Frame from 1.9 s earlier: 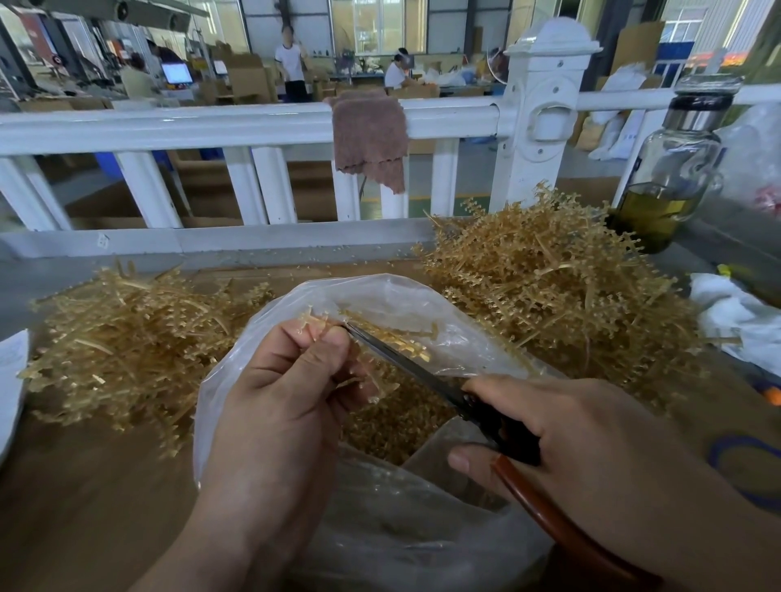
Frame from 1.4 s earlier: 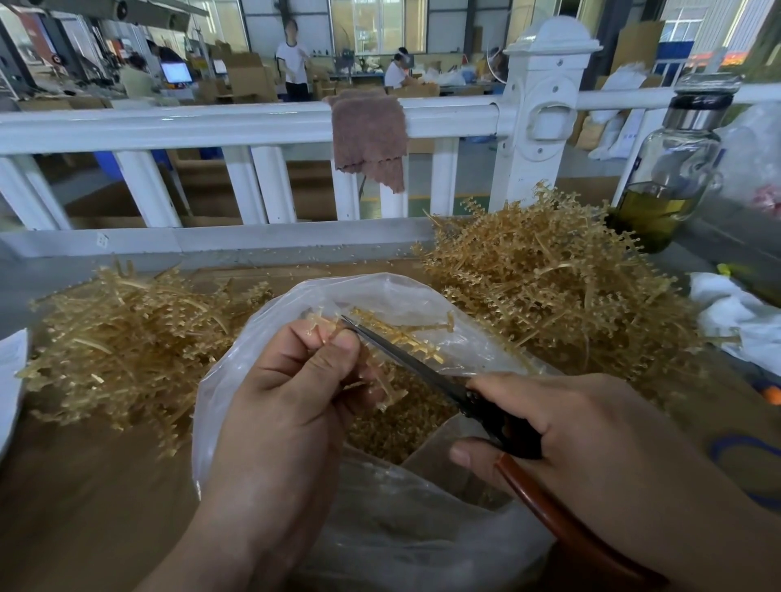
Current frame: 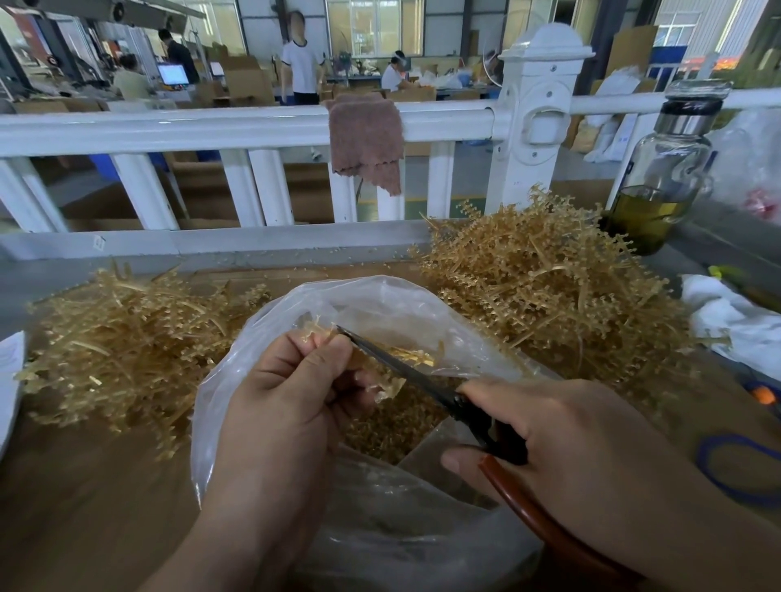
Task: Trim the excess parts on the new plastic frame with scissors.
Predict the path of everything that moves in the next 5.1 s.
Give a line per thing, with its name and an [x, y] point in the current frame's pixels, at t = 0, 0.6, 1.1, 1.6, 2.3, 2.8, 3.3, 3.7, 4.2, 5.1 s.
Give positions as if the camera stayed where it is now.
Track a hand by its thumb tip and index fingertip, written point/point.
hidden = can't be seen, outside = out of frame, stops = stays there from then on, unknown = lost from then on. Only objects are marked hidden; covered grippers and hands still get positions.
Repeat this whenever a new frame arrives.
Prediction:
scissors with red-brown handles: [476, 419] [482, 415] [487, 413] [489, 415] [478, 415] [481, 410] [482, 410] [484, 415] [495, 389] [508, 367]
branched amber plastic frame: [372, 364] [385, 367] [387, 367] [390, 367] [381, 368] [386, 366] [387, 368] [392, 370] [384, 360] [451, 484]
left hand: [344, 346]/[351, 353] [344, 339]/[352, 351] [350, 343]/[353, 352] [355, 335]/[354, 351] [347, 338]/[348, 354] [352, 342]/[359, 351] [354, 343]/[357, 354] [363, 345]/[355, 355] [352, 343]/[360, 366] [449, 463]/[435, 435]
right hand: [453, 462]/[491, 446] [451, 459]/[473, 426] [465, 456]/[467, 413] [458, 449]/[499, 442] [444, 453]/[481, 434] [449, 450]/[467, 408] [452, 446]/[471, 422] [443, 444]/[477, 445] [460, 422]/[455, 386] [482, 405]/[453, 341]

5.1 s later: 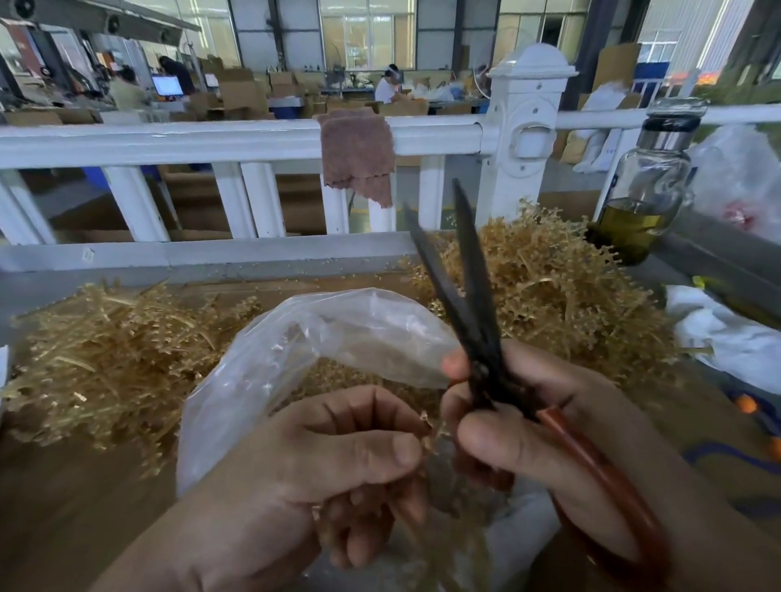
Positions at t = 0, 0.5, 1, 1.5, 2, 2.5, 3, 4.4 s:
scissors with red-brown handles: [494, 381] [536, 352] [567, 337] [521, 357] [495, 384] [502, 375] [490, 395] [475, 417]
branched amber plastic frame: [437, 500] [436, 470] [437, 397] [425, 394] [412, 407] [407, 401] [303, 342] [313, 361]
right hand: [467, 421]/[440, 354] [478, 389]/[478, 341] [515, 361]/[514, 314] [466, 410]/[471, 342] [435, 419]/[445, 350] [452, 411]/[454, 350] [453, 452]/[444, 362] [444, 469]/[444, 406]

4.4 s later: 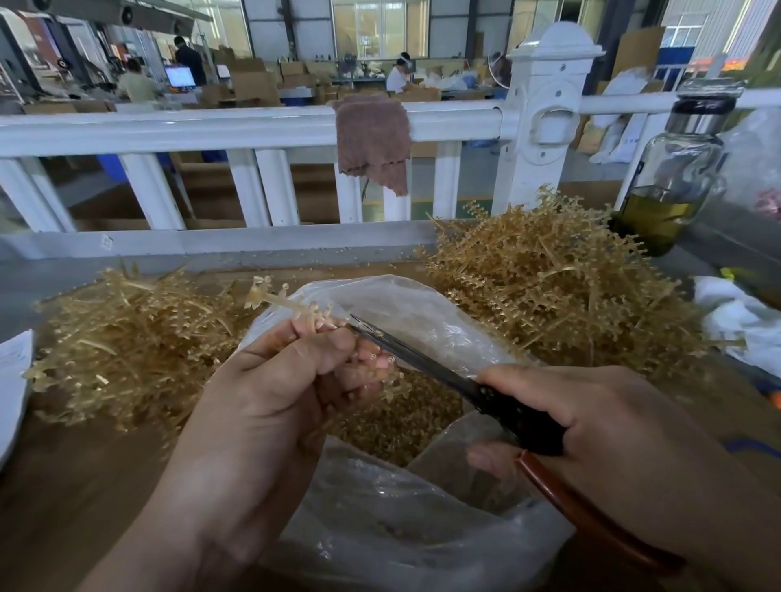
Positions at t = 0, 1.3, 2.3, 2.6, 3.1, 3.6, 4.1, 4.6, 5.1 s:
branched amber plastic frame: [336, 348] [337, 346] [338, 349] [339, 350] [347, 357] [344, 361] [348, 361] [350, 360] [355, 364]
left hand: [361, 350]/[352, 336] [362, 352]/[350, 340] [367, 368]/[359, 338] [364, 361]/[364, 333] [365, 360]/[371, 338] [364, 365]/[368, 350] [384, 375]/[367, 348] [367, 362]/[378, 349] [397, 395]/[389, 352]
right hand: [472, 460]/[468, 397] [477, 452]/[490, 421] [474, 445]/[491, 438] [473, 447]/[490, 437] [472, 454]/[489, 435] [468, 454]/[493, 445] [471, 456]/[486, 439] [460, 460]/[477, 421] [465, 455]/[485, 433]

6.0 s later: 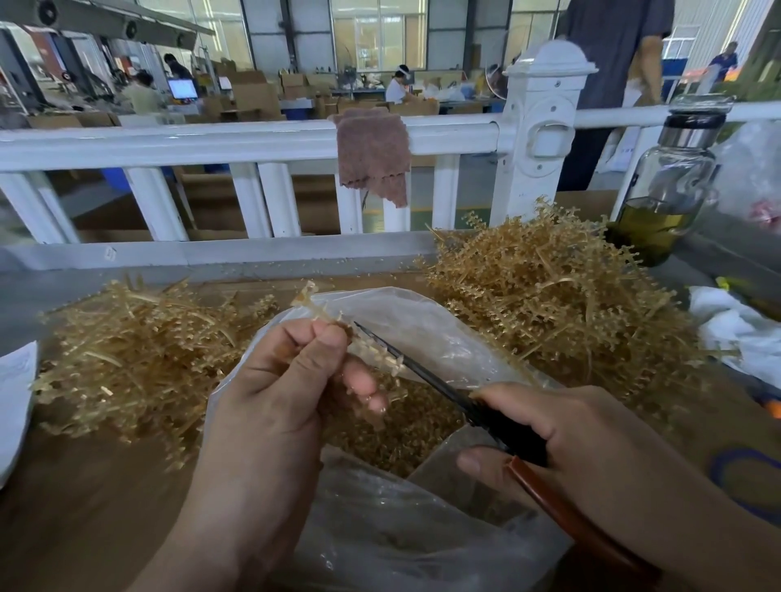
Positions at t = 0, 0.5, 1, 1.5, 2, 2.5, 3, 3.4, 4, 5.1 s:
branched amber plastic frame: [356, 366] [364, 381] [376, 393] [378, 394] [385, 397] [388, 401] [385, 409] [386, 411] [390, 417] [384, 410]
left hand: [342, 332]/[351, 353] [352, 340]/[342, 353] [369, 353]/[347, 351] [378, 347]/[350, 356] [364, 354]/[365, 365] [392, 367]/[364, 369] [364, 354]/[365, 364] [360, 354]/[367, 360] [370, 361]/[367, 379] [345, 348]/[372, 345]
right hand: [460, 459]/[480, 436] [465, 454]/[471, 422] [469, 480]/[457, 406] [472, 485]/[460, 398] [474, 473]/[462, 382] [475, 464]/[484, 421] [469, 456]/[473, 421] [475, 458]/[481, 427] [472, 456]/[484, 434] [463, 469]/[487, 440]

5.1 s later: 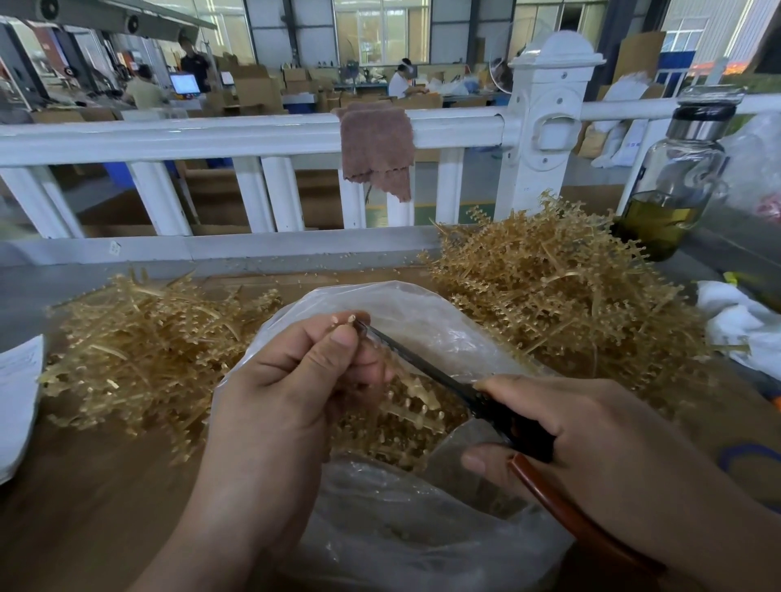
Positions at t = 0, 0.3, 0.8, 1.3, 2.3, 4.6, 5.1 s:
branched amber plastic frame: [388, 403] [386, 404] [386, 408] [382, 413] [379, 422] hidden [451, 415]
left hand: [350, 341]/[376, 338] [357, 340]/[353, 341] [347, 341]/[351, 342] [364, 349]/[364, 354] [353, 344]/[361, 378] unknown
right hand: [467, 461]/[491, 433] [473, 462]/[473, 415] [467, 461]/[477, 415] [467, 452]/[479, 425] [470, 454]/[497, 448] unknown

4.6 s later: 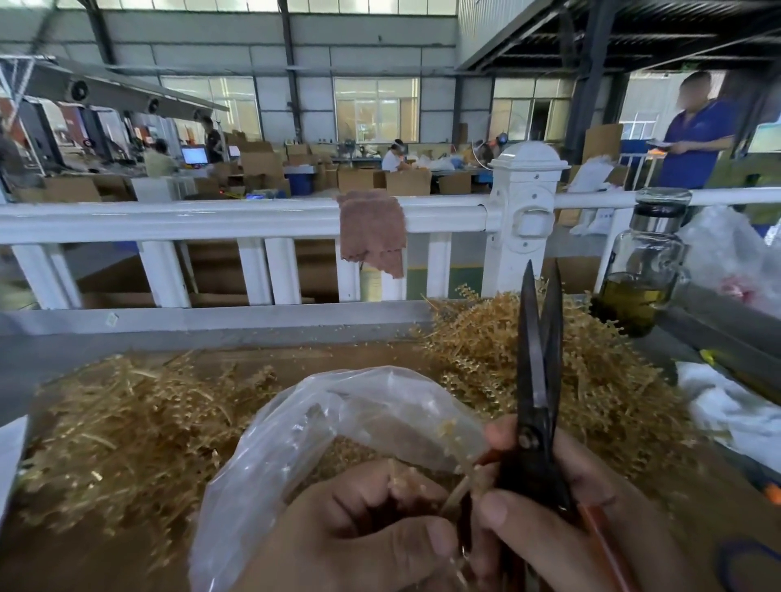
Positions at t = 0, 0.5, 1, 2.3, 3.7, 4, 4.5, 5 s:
scissors with red-brown handles: hidden hidden [533, 458] [495, 512] [493, 521] stops
branched amber plastic frame: hidden [434, 515] [436, 510] [312, 411] [311, 422] stops

